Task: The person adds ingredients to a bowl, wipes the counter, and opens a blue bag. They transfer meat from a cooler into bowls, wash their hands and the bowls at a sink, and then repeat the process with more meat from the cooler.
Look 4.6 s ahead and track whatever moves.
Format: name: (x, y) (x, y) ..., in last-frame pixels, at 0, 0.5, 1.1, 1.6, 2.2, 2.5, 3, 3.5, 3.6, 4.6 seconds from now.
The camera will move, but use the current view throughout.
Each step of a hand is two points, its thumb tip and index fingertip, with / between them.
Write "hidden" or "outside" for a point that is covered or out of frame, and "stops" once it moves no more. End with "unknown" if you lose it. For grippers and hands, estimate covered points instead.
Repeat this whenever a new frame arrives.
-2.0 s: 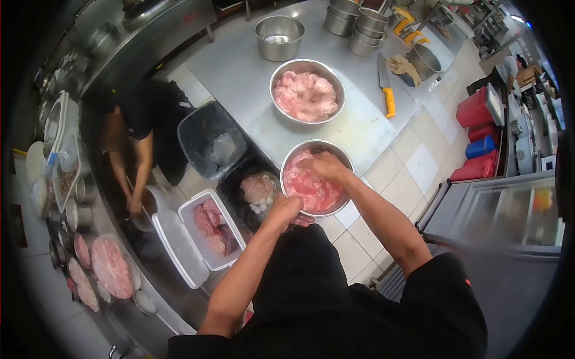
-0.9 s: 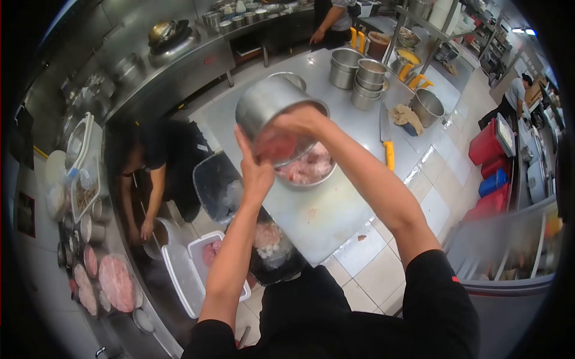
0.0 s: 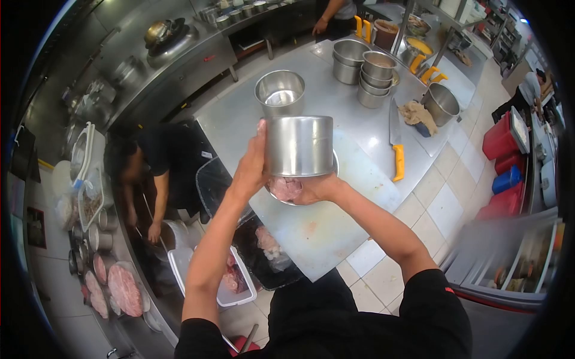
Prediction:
steel pot: (299, 147) (270, 111) (233, 133) (140, 303) (177, 356) (181, 354) (187, 340) (183, 335) (185, 334) (179, 334)
batch of pale pink meat pieces: (287, 188) (296, 167) stops
curved chrome faucet: hidden hidden hidden (113, 354) (113, 354) outside outside outside stops
left hand: (267, 156)/(260, 119) (239, 144)/(223, 100) (227, 164)/(224, 147) (156, 325)/(155, 314) outside/(185, 356) (186, 356)/(188, 353) (189, 342)/(193, 339) (186, 341)/(191, 339) (189, 341)/(194, 340) (183, 340)/(183, 336)
right hand: (286, 193)/(276, 165) (303, 197)/(290, 171) (287, 190)/(280, 154) (202, 243)/(202, 228) (124, 345)/(113, 340) (127, 354)/(120, 352) outside/(136, 358) (146, 358)/(134, 358) (148, 358)/(137, 358) (176, 344)/(177, 343)

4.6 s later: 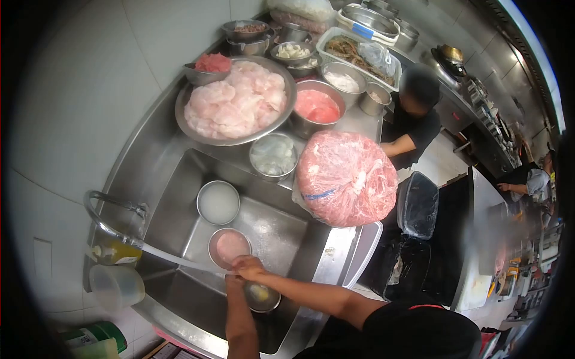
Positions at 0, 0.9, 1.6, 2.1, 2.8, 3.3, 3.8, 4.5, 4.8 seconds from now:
steel pot: (230, 249) (204, 259) (215, 250) (205, 247) (201, 240) (212, 250) (202, 255) (208, 252) (204, 247)
left hand: (226, 260)/(230, 255) (183, 270)/(185, 271) (194, 233)/(187, 232) (189, 263)/(197, 249) (191, 266)/(189, 264) (189, 258)/(185, 264) (179, 268)/(179, 264) (183, 261)/(182, 260) (185, 258)/(176, 255)
right hand: (231, 265)/(232, 263) (228, 280)/(215, 274) (204, 271)/(206, 263) (193, 243)/(202, 250) (215, 283)/(215, 277) (205, 253)/(196, 240) (214, 275)/(211, 272) (199, 281)/(200, 282) (223, 278)/(219, 276)

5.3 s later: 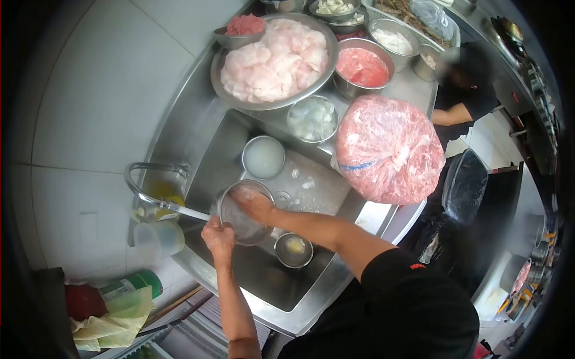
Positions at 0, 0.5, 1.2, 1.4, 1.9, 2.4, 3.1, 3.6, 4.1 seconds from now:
steel pot: (247, 213) (244, 212) (277, 217) (278, 231) (353, 290) (482, 310) (489, 304) stops
left hand: (223, 224)/(222, 223) (215, 214)/(218, 215) (167, 187)/(173, 186) (176, 175)/(174, 168) (299, 299)/(292, 266) (382, 300)/(386, 284) (372, 243)/(369, 238) unknown
right hand: (250, 207)/(243, 199) (244, 242)/(248, 235) (305, 191)/(294, 198) (290, 219)/(294, 230) (348, 332)/(361, 319) (471, 323)/(473, 327) (465, 318)/(467, 321) unknown

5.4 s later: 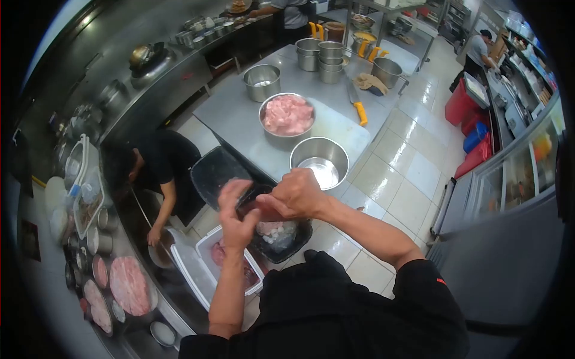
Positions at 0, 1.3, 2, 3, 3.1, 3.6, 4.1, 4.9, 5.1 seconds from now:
clear plastic bag of dark red meat: (270, 207) (301, 217) (331, 210) (315, 159) (316, 158) (297, 152) (259, 218) hidden hidden
left hand: (248, 206)/(234, 179) (274, 225)/(260, 221) (278, 239)/(274, 229) (292, 147)/(296, 149) (305, 148)/(300, 154) (269, 143)/(268, 142) (248, 236)/(246, 231) (250, 281)/(243, 282) (241, 276)/(236, 275)
right hand: (264, 196)/(289, 199) (313, 231)/(334, 205) (382, 226)/(388, 215) (332, 159)/(338, 149) (332, 159)/(336, 146) (304, 141)/(305, 144) (272, 226)/(277, 213) (263, 253)/(265, 248) (264, 254)/(266, 248)

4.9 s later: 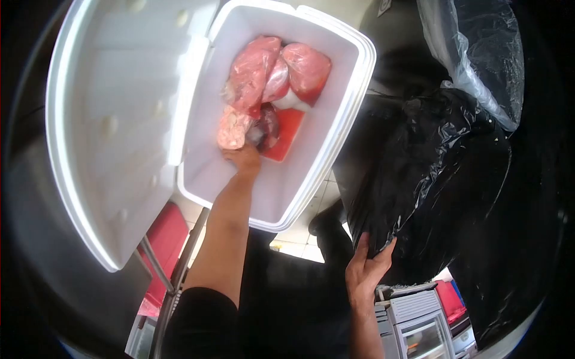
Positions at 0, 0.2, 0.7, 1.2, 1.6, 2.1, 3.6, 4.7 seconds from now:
clear plastic bag of dark red meat: (261, 131) (261, 131) (278, 349) hidden hidden hidden hidden hidden
left hand: (247, 147)/(235, 134) (245, 130)/(237, 119) (243, 292)/(255, 255) unknown
right hand: (367, 234)/(381, 225) (365, 235)/(380, 225) (357, 278)/(403, 248) unknown

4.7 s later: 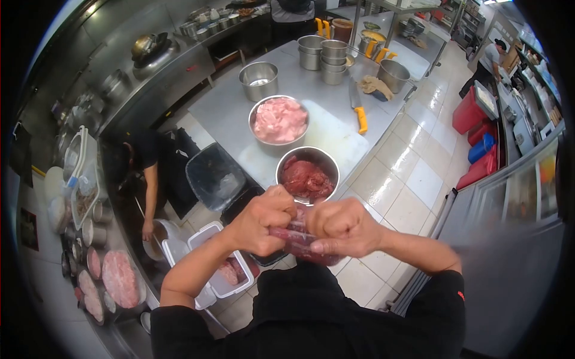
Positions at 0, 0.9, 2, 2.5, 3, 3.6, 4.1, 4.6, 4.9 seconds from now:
clear plastic bag of dark red meat: (305, 236) (305, 204) (308, 173) (307, 174) (312, 170) (307, 170) (306, 164) (308, 165) (307, 160)
left hand: (282, 234)/(277, 226) (282, 201)/(281, 198) (297, 175)/(293, 182) (297, 178)/(290, 176) (309, 162)/(296, 160) (295, 184)/(292, 169) (296, 159)/(290, 157) (290, 143)/(289, 141) (294, 156)/(294, 149)
right hand: (317, 250)/(350, 233) (342, 188)/(351, 189) (329, 165)/(331, 163) (315, 164)/(325, 159) (317, 151)/(320, 153) (326, 151)/(327, 149) (309, 160)/(315, 153) (307, 172)/(313, 157) (319, 154)/(325, 149)

